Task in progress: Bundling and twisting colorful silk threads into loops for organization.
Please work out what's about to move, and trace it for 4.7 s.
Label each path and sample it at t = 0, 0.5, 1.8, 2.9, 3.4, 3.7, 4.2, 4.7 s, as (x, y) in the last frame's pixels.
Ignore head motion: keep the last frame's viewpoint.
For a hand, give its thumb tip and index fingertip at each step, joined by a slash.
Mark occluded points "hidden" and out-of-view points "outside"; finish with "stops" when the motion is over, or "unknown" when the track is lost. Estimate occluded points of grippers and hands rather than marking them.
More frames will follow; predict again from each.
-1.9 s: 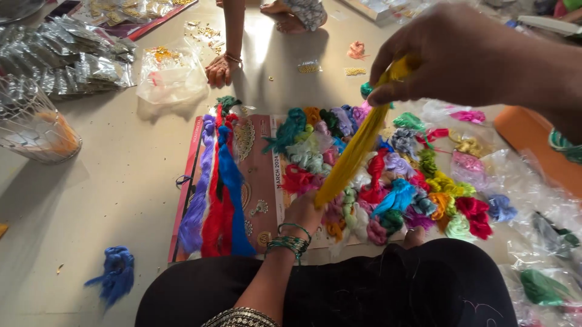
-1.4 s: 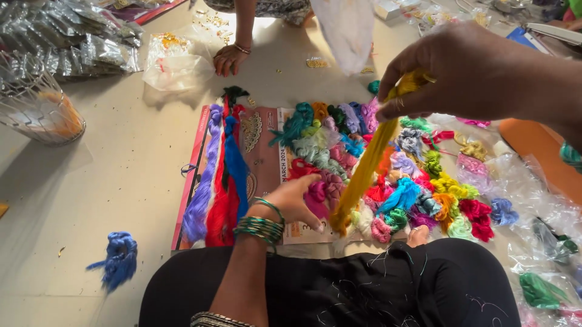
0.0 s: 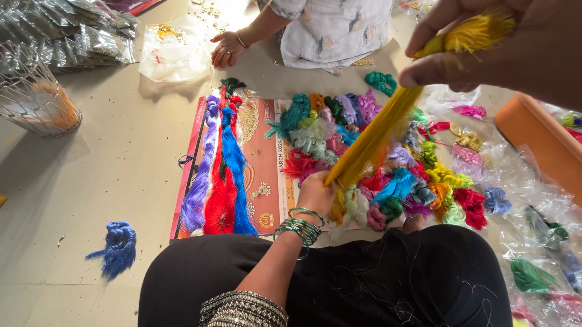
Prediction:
golden yellow silk thread skein: (389, 118) (410, 111) (371, 151) (391, 111) (382, 137) (345, 157) (323, 109) (373, 105)
left hand: (335, 183)/(335, 176) (325, 173)/(319, 170) (301, 136)/(307, 121) (318, 192)/(314, 192) (278, 176)/(277, 173) (269, 151)/(271, 156) (341, 136)/(320, 102) (325, 176)/(319, 172)
right hand: (416, 80)/(415, 57) (459, 53)/(465, 47) (386, 113)/(388, 98) (428, 43)/(440, 31) (396, 81)/(407, 63) (350, 113)/(360, 93) (307, 130)/(310, 113) (396, 60)/(408, 50)

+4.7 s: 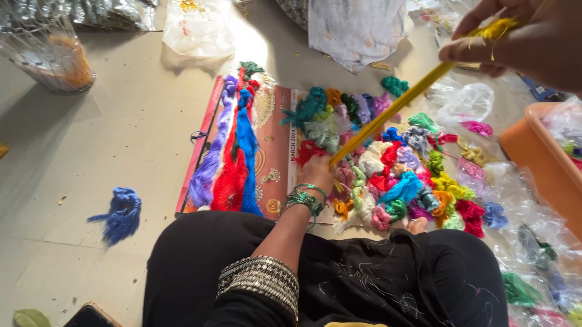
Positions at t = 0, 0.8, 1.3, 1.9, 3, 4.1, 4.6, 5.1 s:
golden yellow silk thread skein: (402, 101) (384, 153) (394, 143) (419, 106) (444, 138) (414, 139) (435, 123) (428, 210)
left hand: (336, 166)/(330, 162) (265, 148)/(269, 137) (229, 158)/(215, 141) (407, 134)/(379, 81) (357, 194)/(358, 197) (435, 165)/(423, 121) (365, 171)/(374, 166) (368, 243)/(370, 242)
right hand: (446, 56)/(456, 50) (423, 108)/(426, 90) (439, 98)/(448, 86) (415, 122)/(414, 100) (512, 98)/(526, 86) (399, 153)/(411, 126) (482, 90)/(492, 74) (478, 196)/(481, 181)

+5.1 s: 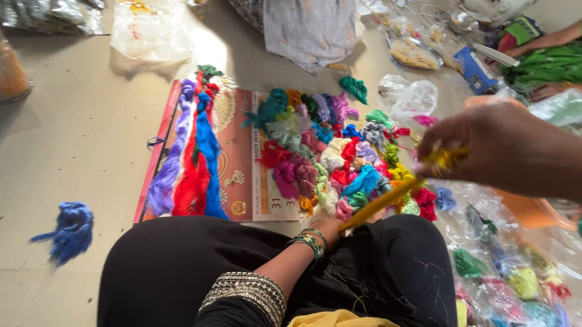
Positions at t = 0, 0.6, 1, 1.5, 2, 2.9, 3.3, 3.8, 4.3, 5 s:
golden yellow silk thread skein: (391, 197) (434, 229) (428, 231) (452, 194) (381, 173) (322, 133) (314, 133) (304, 134) stops
left hand: (341, 235)/(342, 234) (283, 191)/(281, 190) (409, 219)/(422, 150) (412, 220)/(421, 223) (335, 194)/(341, 205) (312, 132)/(334, 143) (308, 123)/(329, 130) (300, 118)/(322, 132) (314, 136)/(323, 142) (306, 139)/(313, 144)
right hand: (428, 178)/(431, 164) (511, 238)/(520, 220) (496, 241)/(506, 227) (493, 197)/(502, 181) (453, 164)/(439, 152) (350, 96)/(345, 88) (324, 130)/(323, 129) (322, 143)/(309, 144) (317, 145)/(301, 140) (310, 147)/(306, 147)

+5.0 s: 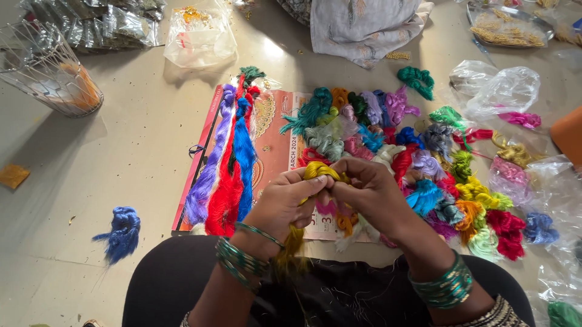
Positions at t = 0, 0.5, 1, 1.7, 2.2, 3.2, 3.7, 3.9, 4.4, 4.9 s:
golden yellow silk thread skein: (318, 173) (324, 172) (322, 171) (322, 169) (342, 186) (338, 178) (330, 172) (327, 172) (318, 181) (323, 172)
left hand: (321, 179)/(330, 184) (323, 180)/(316, 170) (322, 180)/(314, 166) (327, 176)/(330, 168) (334, 188)/(344, 182) (331, 188)/(343, 188) (338, 195)/(344, 177) (321, 196)/(315, 170) (293, 183)/(291, 170) (289, 172)/(282, 169)
right hand: (329, 185)/(324, 186) (340, 172)/(338, 168) (338, 173)/(336, 166) (343, 172)/(336, 160) (359, 176)/(348, 175) (354, 169)/(344, 159) (346, 175)/(334, 164) (351, 175)/(342, 158) (342, 185)/(336, 176) (365, 176)/(361, 165)

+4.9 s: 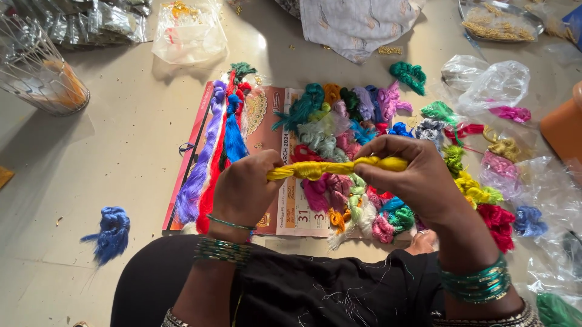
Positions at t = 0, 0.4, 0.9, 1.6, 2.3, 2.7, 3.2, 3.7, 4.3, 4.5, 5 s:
golden yellow silk thread skein: (318, 169) (313, 185) (314, 178) (327, 184) (325, 195) (336, 190) (336, 189) (336, 187) stops
left hand: (284, 169)/(277, 166) (310, 182)/(297, 178) (295, 170)/(292, 166) (288, 189)/(287, 173) (298, 192)/(301, 174) (304, 194)/(308, 177) (305, 196)/(309, 179) (308, 196)/(313, 182) (309, 197)/(315, 185) stops
right hand: (361, 172)/(357, 161) (309, 208)/(302, 157) (306, 189)/(299, 161) (350, 179)/(344, 179) (339, 194)/(337, 187) (339, 192)/(333, 186) (340, 188)/(336, 182) (339, 189)/(336, 181) (338, 187)/(339, 178) (335, 190)/(328, 184) (335, 190)/(332, 183)

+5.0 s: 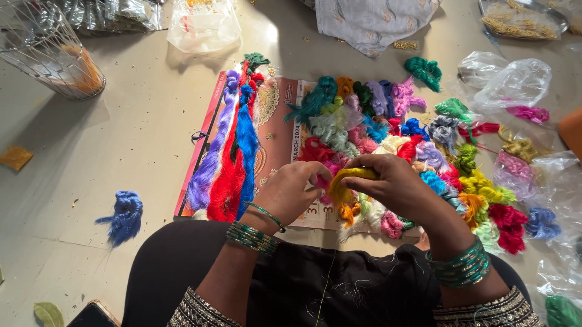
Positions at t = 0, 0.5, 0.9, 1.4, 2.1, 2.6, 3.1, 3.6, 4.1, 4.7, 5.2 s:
golden yellow silk thread skein: (346, 176) (344, 177) (343, 176) (343, 176) (343, 178) (339, 181) (344, 175) (346, 173) (351, 173) (370, 174) (360, 165)
left hand: (321, 189)/(327, 178) (326, 191)/(329, 177) (327, 193)/(327, 177) (327, 194)/(327, 179) (326, 195)/(327, 179) (309, 191)/(304, 165) (336, 180)/(333, 174) (316, 199)/(312, 188) (341, 188)/(339, 145) (349, 189)/(349, 193) (305, 184)/(300, 204)
right hand: (346, 182)/(342, 175) (342, 185)/(336, 177) (340, 183)/(335, 176) (338, 183)/(333, 176) (337, 189)/(334, 179) (337, 188)/(335, 180) (342, 186)/(342, 177) (357, 175)/(359, 165) (349, 179)/(354, 170) (391, 178)/(384, 173) (409, 161)/(399, 152)

